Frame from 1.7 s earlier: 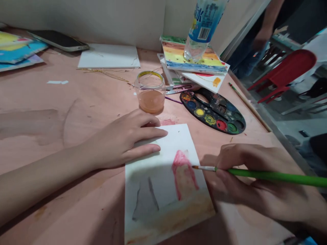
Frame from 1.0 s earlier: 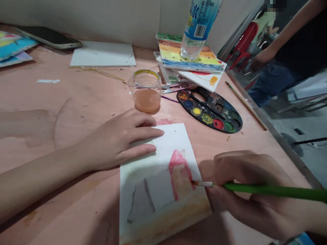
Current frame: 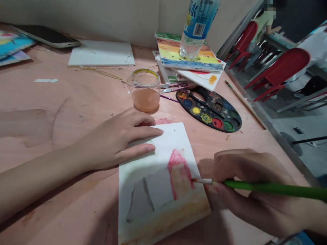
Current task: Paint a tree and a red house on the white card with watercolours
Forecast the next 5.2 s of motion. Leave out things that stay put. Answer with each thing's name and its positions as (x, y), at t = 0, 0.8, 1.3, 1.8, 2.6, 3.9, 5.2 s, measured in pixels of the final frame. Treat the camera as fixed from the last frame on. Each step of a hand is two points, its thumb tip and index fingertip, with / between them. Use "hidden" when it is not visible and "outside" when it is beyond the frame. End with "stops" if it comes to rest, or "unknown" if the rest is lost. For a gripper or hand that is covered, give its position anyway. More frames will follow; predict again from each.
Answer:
green-handled paintbrush: (268, 189) (266, 181) (263, 174) (263, 172) (255, 169) (299, 92) (296, 81)
right hand: (218, 182)/(229, 201) (219, 185)/(226, 198) (212, 166)/(221, 184) (213, 166)/(222, 184) (198, 159)/(203, 170) (234, 109)/(240, 118) (236, 105)/(243, 117)

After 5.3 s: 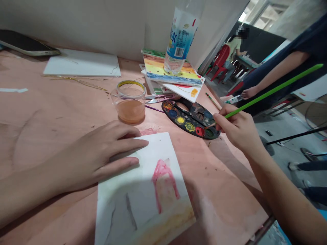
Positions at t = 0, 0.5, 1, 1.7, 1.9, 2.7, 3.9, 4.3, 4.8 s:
green-handled paintbrush: (258, 99) (254, 99) (249, 100) (249, 100) (256, 99) (249, 100) (256, 100) (236, 166) (232, 172)
right hand: (214, 116)/(219, 126) (215, 117)/(220, 125) (213, 117)/(219, 126) (214, 117)/(219, 126) (215, 116)/(220, 124) (214, 118)/(220, 127) (216, 117)/(222, 127) (187, 164)/(192, 170) (182, 171)/(193, 181)

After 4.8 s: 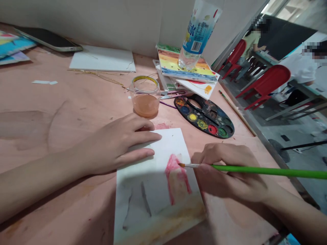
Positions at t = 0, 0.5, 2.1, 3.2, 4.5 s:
green-handled paintbrush: (253, 170) (250, 175) (240, 188) hidden (252, 188)
right hand: (197, 164)/(207, 176) (199, 166)/(208, 180) (188, 177)/(197, 190) unknown

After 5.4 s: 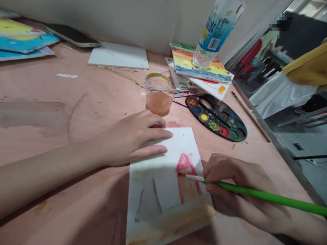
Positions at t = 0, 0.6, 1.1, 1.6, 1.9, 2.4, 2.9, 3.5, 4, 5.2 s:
green-handled paintbrush: (254, 193) (248, 199) (246, 196) (249, 205) (248, 189) (246, 186) (247, 181) (250, 171) (251, 171) (273, 184)
right hand: (204, 182)/(211, 193) (210, 188)/(220, 201) (208, 187)/(217, 200) (210, 199)/(216, 209) (212, 191)/(226, 205) (206, 176)/(213, 189) (207, 177)/(216, 186) (208, 165)/(214, 174) (210, 164)/(219, 174) (222, 177)/(243, 190)

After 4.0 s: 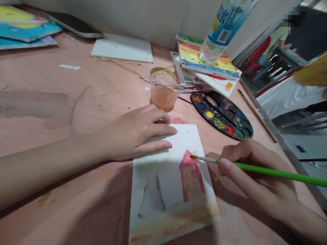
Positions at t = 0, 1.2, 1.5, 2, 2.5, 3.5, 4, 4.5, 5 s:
green-handled paintbrush: (261, 171) (285, 185) (298, 191) (272, 193) (268, 199) outside (165, 48) (168, 56) (169, 50)
left hand: (171, 144)/(176, 135) (168, 143)/(174, 135) (167, 140)/(175, 134) (169, 141)/(175, 135) (170, 142)/(173, 135) (155, 107)/(159, 96) (166, 106)/(164, 85) (167, 104)/(162, 88) (167, 104)/(163, 88)
right hand: (216, 162)/(225, 173) (229, 175)/(252, 191) (230, 178)/(255, 195) (210, 177)/(224, 187) (216, 187)/(228, 195) outside/(217, 38) (144, 46)/(156, 67) (147, 54)/(159, 73) (149, 54)/(158, 75)

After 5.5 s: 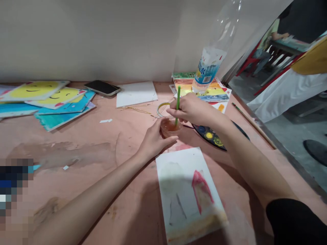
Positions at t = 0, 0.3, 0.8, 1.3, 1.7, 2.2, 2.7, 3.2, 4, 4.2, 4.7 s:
green-handled paintbrush: (178, 107) (193, 89) (196, 87) (210, 84) (207, 90) (274, 61) (316, 122) (282, 135) (284, 139) (269, 141) (272, 140)
right hand: (164, 114)/(176, 124) (170, 93)/(181, 110) (175, 90)/(197, 100) (179, 88)/(199, 109) (176, 96)/(197, 115) (223, 30)/(222, 101) (268, 122)/(271, 125) (243, 134)/(247, 139) (242, 135)/(245, 139) (236, 137)/(237, 140) (237, 136)/(237, 140)

